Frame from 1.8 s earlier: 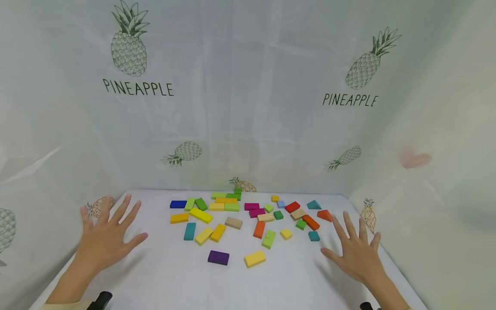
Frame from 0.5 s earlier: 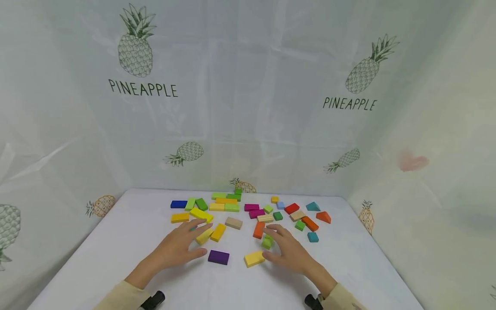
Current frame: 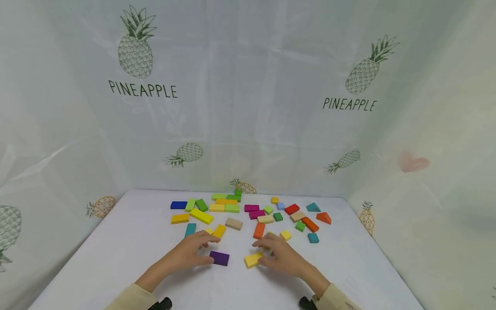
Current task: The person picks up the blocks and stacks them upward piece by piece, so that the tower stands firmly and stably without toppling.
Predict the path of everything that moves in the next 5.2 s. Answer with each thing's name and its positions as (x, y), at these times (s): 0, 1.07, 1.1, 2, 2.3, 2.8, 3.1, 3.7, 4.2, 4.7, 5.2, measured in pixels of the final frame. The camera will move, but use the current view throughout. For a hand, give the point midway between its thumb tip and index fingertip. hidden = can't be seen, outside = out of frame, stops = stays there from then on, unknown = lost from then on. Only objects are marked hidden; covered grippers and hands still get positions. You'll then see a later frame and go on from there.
pale yellow rectangular block: (253, 260) (254, 256) (254, 257) (247, 260) (239, 259) (234, 259) stops
light green rectangular block: (269, 238) (269, 238) (269, 238) (269, 238) (269, 238) (269, 238) (269, 238) (269, 238) (268, 239) (268, 239) (256, 251)
left hand: (217, 255) (222, 265) (221, 265) (223, 266) (224, 266) (226, 266) stops
right hand: (256, 258) (251, 263) (251, 263) (245, 265) (237, 265) (232, 265) (230, 265) (241, 259) (268, 242) (268, 244) (256, 255)

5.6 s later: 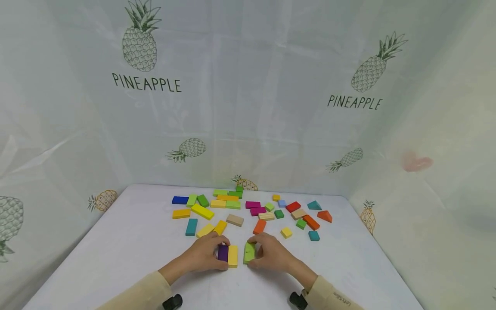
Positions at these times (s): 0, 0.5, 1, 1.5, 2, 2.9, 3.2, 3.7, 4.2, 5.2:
red-orange rectangular block: (260, 226) (260, 226) (260, 226) (260, 226) (260, 226) (260, 227) (259, 227) (260, 231) (259, 238) (251, 255)
right hand: (247, 258) (241, 260) (239, 262) (236, 262) (236, 261) (259, 232) (259, 230) (260, 234) (258, 244) (247, 261)

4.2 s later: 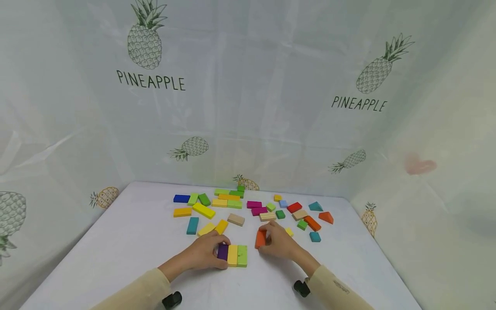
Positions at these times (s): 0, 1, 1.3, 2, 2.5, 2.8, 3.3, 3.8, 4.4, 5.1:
red-orange rectangular block: (260, 239) (252, 255) stops
plain wooden rectangular block: (236, 220) (236, 220) (236, 220) (236, 220) (236, 220) (236, 220) (236, 219) (239, 227) (234, 239) (230, 240)
right hand: (259, 244) (248, 261) (246, 261) (248, 252) (247, 225) (242, 222) (238, 223) (241, 231) (236, 240) (232, 243)

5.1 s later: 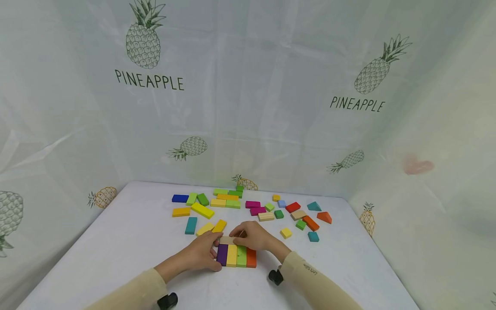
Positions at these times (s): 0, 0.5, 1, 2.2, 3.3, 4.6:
golden yellow rectangular block: (219, 226) (219, 226) (219, 226) (226, 225) (245, 229) (246, 240)
right hand: (231, 243) (231, 243) (230, 229) (230, 227) (248, 232) (250, 244)

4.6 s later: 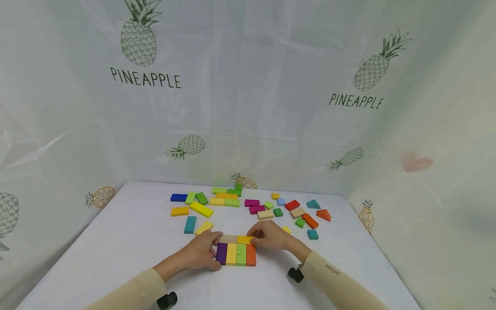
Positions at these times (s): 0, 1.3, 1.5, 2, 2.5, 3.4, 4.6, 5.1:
light green rectangular block: (233, 202) (233, 202) (233, 202) (232, 205) (234, 208) (239, 221) (235, 271) (235, 271)
right hand: (249, 243) (237, 206) (234, 207) (233, 211) (234, 212) (239, 223) (234, 276) (236, 278)

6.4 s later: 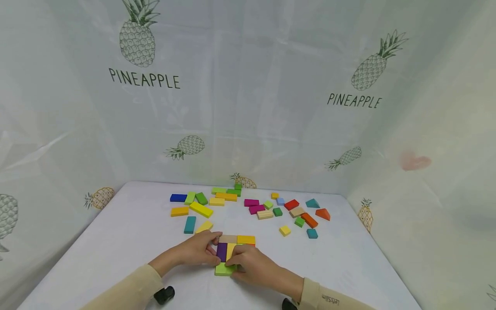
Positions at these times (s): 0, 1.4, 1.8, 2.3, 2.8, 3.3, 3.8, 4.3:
pale yellow rectangular block: (216, 201) (216, 201) (216, 201) (219, 203) (223, 206) (225, 209) (237, 214) (250, 246)
right hand: (227, 277) (232, 213) (220, 209) (223, 210) (225, 210) (228, 212) (239, 218) (253, 251)

